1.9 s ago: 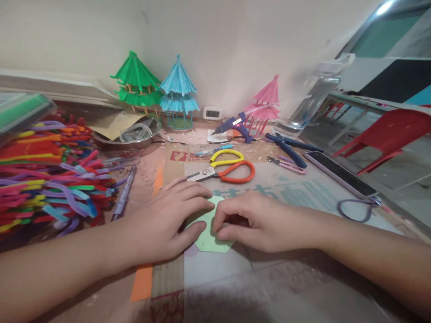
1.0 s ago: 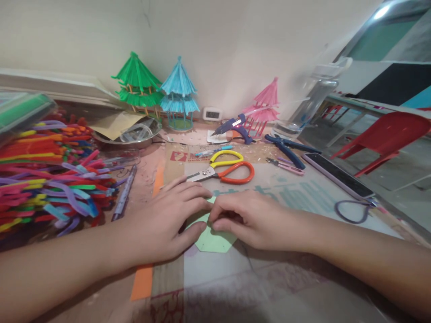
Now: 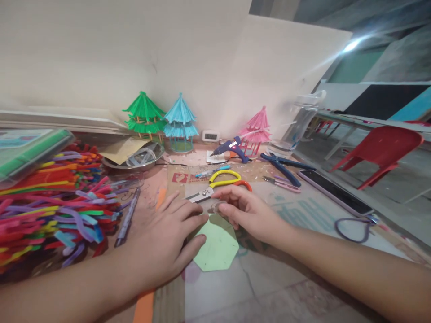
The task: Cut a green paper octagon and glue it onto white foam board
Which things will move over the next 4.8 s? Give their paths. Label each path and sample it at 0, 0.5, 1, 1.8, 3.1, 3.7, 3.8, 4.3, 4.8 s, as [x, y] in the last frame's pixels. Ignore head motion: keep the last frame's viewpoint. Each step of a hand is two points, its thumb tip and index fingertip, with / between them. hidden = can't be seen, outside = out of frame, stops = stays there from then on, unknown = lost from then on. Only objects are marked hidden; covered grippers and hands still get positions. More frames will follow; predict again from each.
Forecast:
left hand: [203, 234]/[209, 226] [206, 243]/[215, 230] stops
right hand: [214, 208]/[212, 199] [212, 225]/[213, 225] [222, 239]/[224, 244] [227, 243]/[230, 244] [228, 241]/[229, 241] [231, 245]/[234, 243] [227, 237]/[229, 234] [225, 230]/[228, 231] [224, 229]/[228, 228]

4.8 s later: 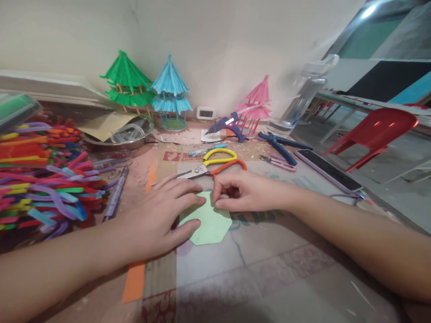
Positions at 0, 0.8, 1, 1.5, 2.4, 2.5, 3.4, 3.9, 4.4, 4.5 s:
light green paper octagon: [207, 218] [207, 218] [207, 218] [205, 218] [201, 208] [200, 208] [193, 215] stops
small silver pin tool: hidden [219, 208] [219, 180] [216, 176] [211, 182] [212, 179] hidden hidden hidden hidden
left hand: [198, 219]/[206, 207] [196, 220]/[203, 202] [195, 219]/[203, 202] [193, 231]/[206, 207] [195, 213]/[208, 202] [192, 208]/[207, 202] [191, 202]/[197, 205] [187, 207]/[195, 208] [186, 214]/[194, 209] [186, 214]/[193, 210]
right hand: [215, 207]/[219, 205] [215, 196]/[209, 197] [212, 183]/[210, 182] [212, 173]/[212, 172] [209, 182]/[208, 178] [209, 180]/[208, 176] [199, 203]/[199, 204] [198, 214]/[197, 222] [182, 220]/[198, 222] [179, 221]/[197, 222]

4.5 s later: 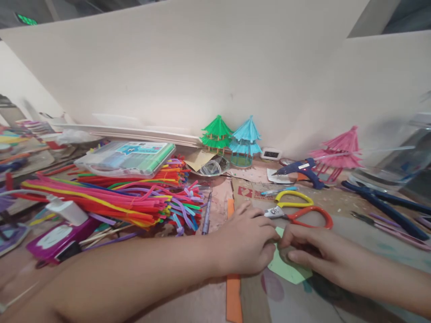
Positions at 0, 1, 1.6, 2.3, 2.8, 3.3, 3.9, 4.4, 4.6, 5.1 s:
left hand: [273, 247]/[278, 246] [273, 244]/[277, 245] [272, 238]/[277, 243] [275, 234]/[280, 245] [276, 235]/[280, 246] [276, 234]/[280, 244] [281, 249]/[282, 248] stops
right hand: [276, 252]/[289, 261] [282, 244]/[283, 250] [286, 242]/[281, 247] [291, 248]/[296, 251] [296, 257]/[298, 261] [297, 254]/[300, 261] [294, 252]/[300, 257] [298, 257]/[302, 265] [299, 258]/[303, 265] [300, 256]/[305, 262]

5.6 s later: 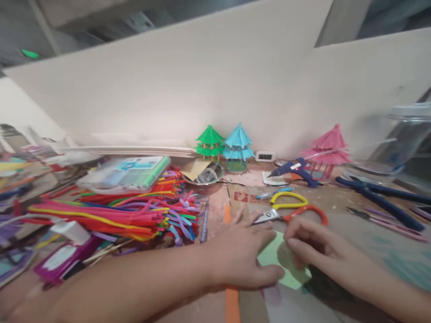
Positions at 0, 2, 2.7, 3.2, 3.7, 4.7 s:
left hand: [288, 278]/[284, 241] [269, 248]/[281, 238] [269, 247]/[284, 226] [268, 237]/[279, 242] [269, 240]/[274, 245] [269, 238]/[276, 245]
right hand: [279, 241]/[292, 249] [349, 315]/[331, 314] [281, 231]/[274, 233] [280, 230]/[277, 227] [279, 246]/[281, 250] [283, 256]/[282, 259]

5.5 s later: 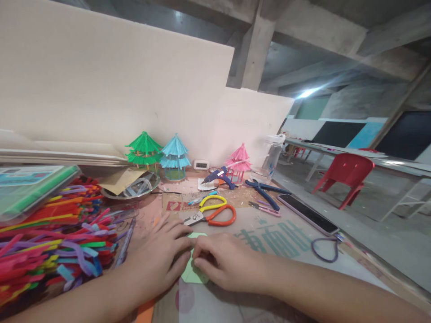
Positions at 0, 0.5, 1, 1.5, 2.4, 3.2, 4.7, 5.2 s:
light green paper octagon: [191, 261] [191, 261] [191, 261] [191, 261] [191, 261] [191, 261] [200, 262] [202, 262]
left hand: [190, 251]/[196, 257] [192, 252]/[199, 253] [194, 254]/[198, 255] [195, 254]/[201, 252] [195, 254]/[200, 252] [195, 254]/[201, 251] [200, 280]/[203, 266] [201, 280]/[203, 265]
right hand: [198, 265]/[196, 268] [199, 250]/[200, 253] [202, 258]/[204, 263] [204, 266]/[206, 273] [205, 259]/[208, 265] [208, 267]/[211, 271] [221, 276]/[216, 284] [221, 274]/[215, 282]

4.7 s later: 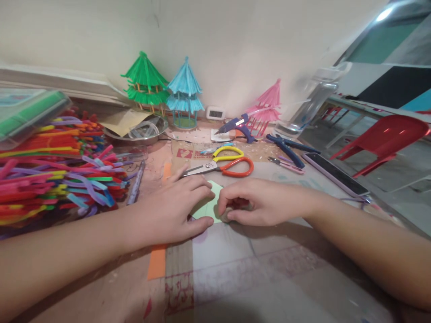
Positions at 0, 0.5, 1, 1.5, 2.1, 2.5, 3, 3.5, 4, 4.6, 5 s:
left hand: [208, 218]/[210, 208] [208, 219]/[211, 207] [209, 219]/[209, 209] [212, 215]/[214, 206] [210, 216]/[215, 211] [210, 215]/[214, 212] [211, 217]/[215, 212] [212, 214]/[221, 211] stops
right hand: [230, 218]/[224, 223] [230, 216]/[223, 222] [228, 214]/[222, 218] [229, 186]/[226, 186] [224, 204]/[226, 200] [221, 205]/[223, 201] [226, 207]/[227, 203] [228, 205]/[231, 196] stops

